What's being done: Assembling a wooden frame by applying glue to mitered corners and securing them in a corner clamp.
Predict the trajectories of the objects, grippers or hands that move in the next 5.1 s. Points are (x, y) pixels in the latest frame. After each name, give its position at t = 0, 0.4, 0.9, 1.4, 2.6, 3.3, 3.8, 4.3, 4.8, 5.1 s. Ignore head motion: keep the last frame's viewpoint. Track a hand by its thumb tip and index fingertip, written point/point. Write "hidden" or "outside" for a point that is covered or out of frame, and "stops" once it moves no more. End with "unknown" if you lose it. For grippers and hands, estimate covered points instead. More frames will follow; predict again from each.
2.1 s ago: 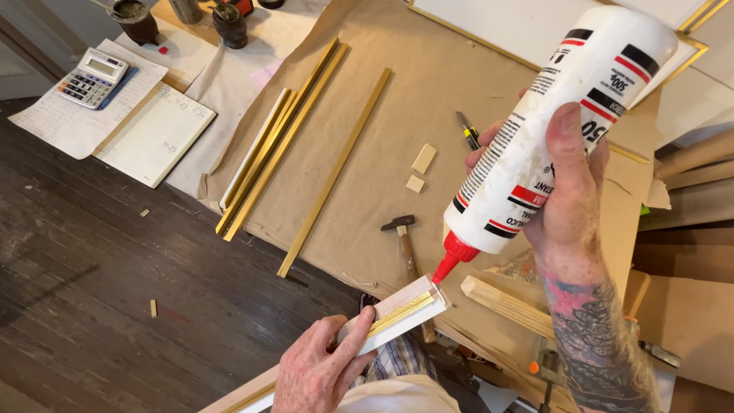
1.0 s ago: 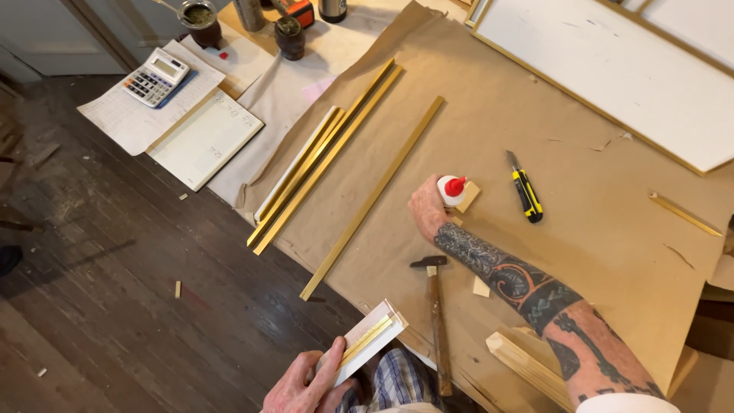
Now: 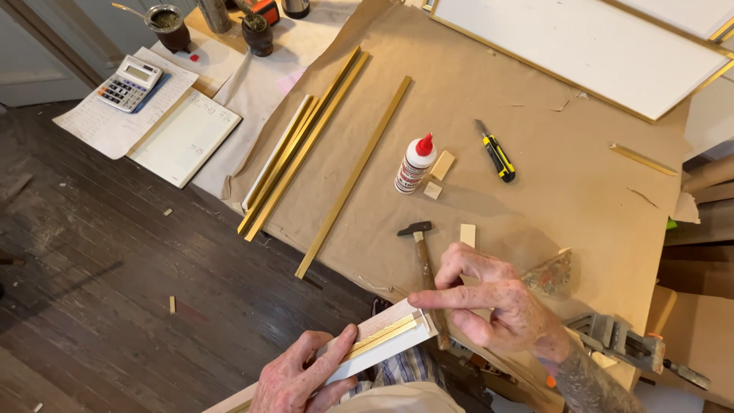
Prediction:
short white and gold frame molding: (350, 359) (351, 372) (357, 380) (359, 380) (359, 381) (362, 373) (360, 372) (359, 375) (359, 377) (360, 381)
long wood and gold frame molding: (233, 403) outside outside outside outside outside outside outside outside outside
left hand: (350, 373)/(352, 325) (350, 385)/(350, 337) (356, 396)/(357, 348) (361, 394)/(361, 347) (361, 393)/(361, 348) (356, 384)/(351, 346) (353, 383)/(349, 344) (355, 385)/(352, 342) (355, 388)/(352, 346) (357, 393)/(353, 350)
right hand: (450, 295)/(414, 301) (474, 334)/(449, 339) (468, 314)/(434, 307) (482, 321)/(448, 316) (495, 374)/(466, 368) (500, 383)/(437, 324) (480, 386)/(414, 335) (499, 373)/(444, 316) outside/(462, 344) (551, 400)/(460, 340)

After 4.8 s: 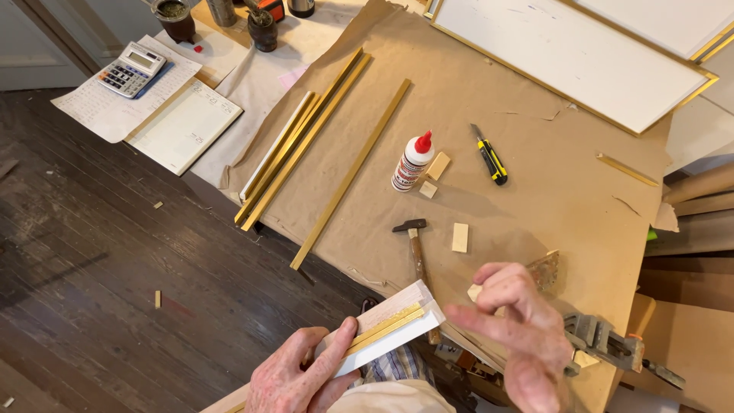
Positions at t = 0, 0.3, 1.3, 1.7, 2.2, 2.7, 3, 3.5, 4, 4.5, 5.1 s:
short white and gold frame molding: (356, 353) (356, 357) (363, 374) (475, 367) (653, 319) (540, 293) (523, 300) (521, 312) (506, 318) (506, 319) (512, 316)
long wood and gold frame molding: (229, 404) (232, 404) (203, 320) (392, 178) (670, 217) (639, 245) (630, 235) (625, 235) (629, 230) stops
left hand: (350, 365)/(350, 322) (352, 369)/(351, 326) (430, 383)/(473, 373) outside (651, 386)/(673, 388) (541, 311)/(545, 311) (532, 315)/(525, 316) (531, 329)/(523, 324) (505, 343)/(516, 331) (500, 341)/(522, 330) (503, 336)/(527, 329)
right hand: (549, 384)/(458, 315) (542, 358)/(457, 307) (422, 364)/(402, 275) (499, 363)/(500, 272) (699, 298)/(681, 241) (635, 264)/(660, 240) (623, 256)/(649, 232) (618, 256)/(646, 233) (618, 255)/(645, 233) (613, 255)/(640, 235) (608, 260)/(639, 246)

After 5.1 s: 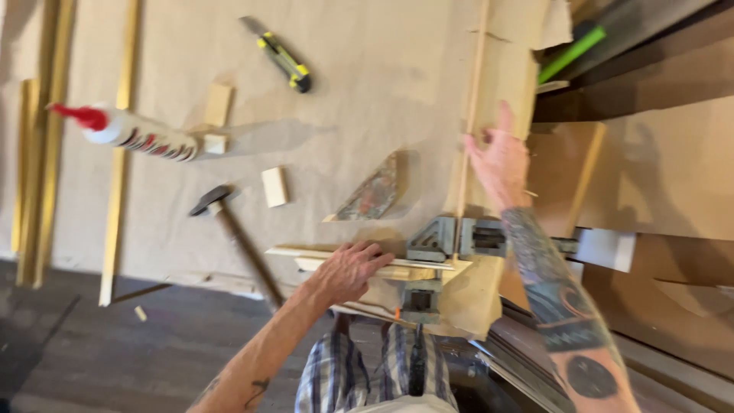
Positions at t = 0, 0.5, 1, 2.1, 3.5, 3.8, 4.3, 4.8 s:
short white and gold frame molding: (360, 258) (338, 262) (350, 262) (356, 261) (357, 253) stops
long wood and gold frame molding: (475, 86) (467, 99) (467, 99) (467, 99) (480, 113) stops
paint-speckled triangular block: (374, 192) (374, 192) (374, 192) (374, 192) (374, 192) (374, 192) (440, 225) (447, 233)
mitered pine wood strip: (378, 271) (378, 271) (378, 271) (401, 275) (416, 273) stops
left hand: (362, 281)/(390, 261) (264, 204)/(248, 187) (317, 287)/(338, 267) (365, 259)/(366, 265) (390, 288)/(400, 261) (392, 243)/(397, 222) (428, 235)/(431, 202) (433, 249)/(439, 216)
right hand: (464, 138)/(500, 102) (364, 259)/(362, 216) (380, 313)/(390, 283) (448, 283)/(472, 250) (465, 212)/(491, 168) (464, 209)/(489, 173) stops

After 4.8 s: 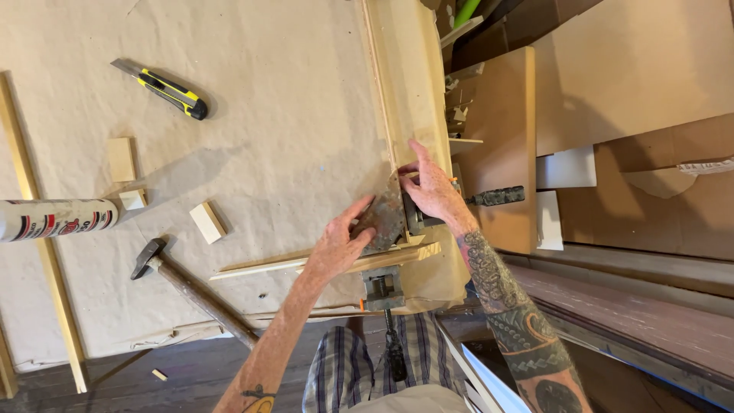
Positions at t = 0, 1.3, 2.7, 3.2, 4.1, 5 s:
short white and gold frame molding: (304, 263) (289, 266) (298, 272) (298, 272) (298, 272) (303, 267)
small pale rectangular wood block: (206, 223) (201, 223) (229, 264) stops
left hand: (376, 235)/(374, 199) (196, 228)/(186, 205) outside/(69, 337) outside (259, 281)/(262, 268) (373, 272)/(381, 261)
right hand: (401, 181)/(410, 143) (287, 282)/(270, 236) (165, 402)/(138, 375) outside (351, 389)/outside (388, 358)/(398, 342)

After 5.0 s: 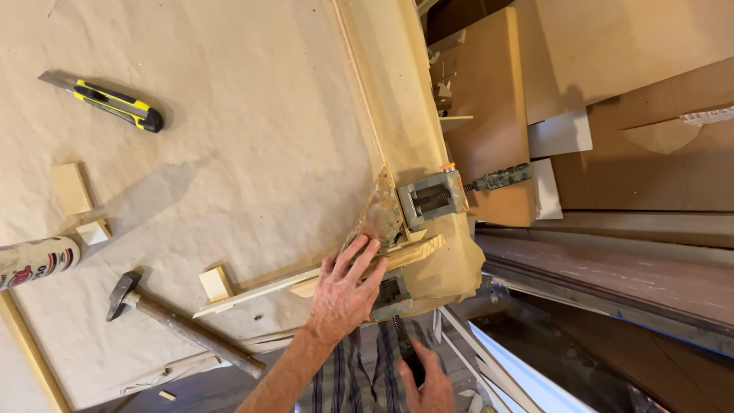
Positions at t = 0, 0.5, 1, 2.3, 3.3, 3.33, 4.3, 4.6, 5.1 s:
long wood and gold frame molding: (360, 80) (360, 80) (360, 80) (360, 80) (351, 69) (352, 70) (351, 60) (346, 52) (349, 54)
left hand: (375, 275)/(383, 262) (376, 276)/(381, 263) (376, 271)/(379, 263) (373, 278)/(378, 265) (401, 272)/(407, 234) (401, 271)/(407, 233) (406, 268)/(409, 241) (405, 269)/(405, 250) (414, 273)/(418, 240)
right hand: (401, 360)/(410, 340) (396, 366)/(416, 343) (400, 359)/(408, 344) (384, 335)/(401, 359) (367, 125)/(371, 110) (365, 123)/(369, 109) (365, 127)/(367, 112) (367, 145)/(376, 124) (487, 194)/(474, 155)

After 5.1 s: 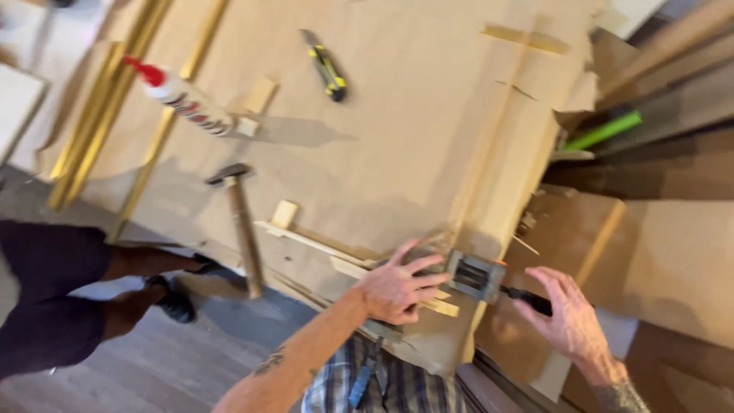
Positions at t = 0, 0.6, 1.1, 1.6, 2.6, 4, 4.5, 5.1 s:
worn black clamp screw handle: (533, 302) (534, 305) (538, 306) (533, 307) (519, 297) (526, 300) (522, 302) (527, 295)
left hand: (422, 315)/(444, 295) (417, 305)/(437, 288) (420, 300)/(439, 287) (422, 303)/(437, 290) (419, 317)/(434, 295) (421, 316)/(436, 297) (415, 320)/(437, 290) (424, 308)/(453, 275)
right hand: (518, 306)/(528, 271) (527, 287)/(530, 313) (534, 319)/(529, 306) (532, 323)/(538, 300) (512, 293)/(529, 311) (515, 311)/(534, 312) (520, 321)/(526, 307) (385, 368)/(358, 373)

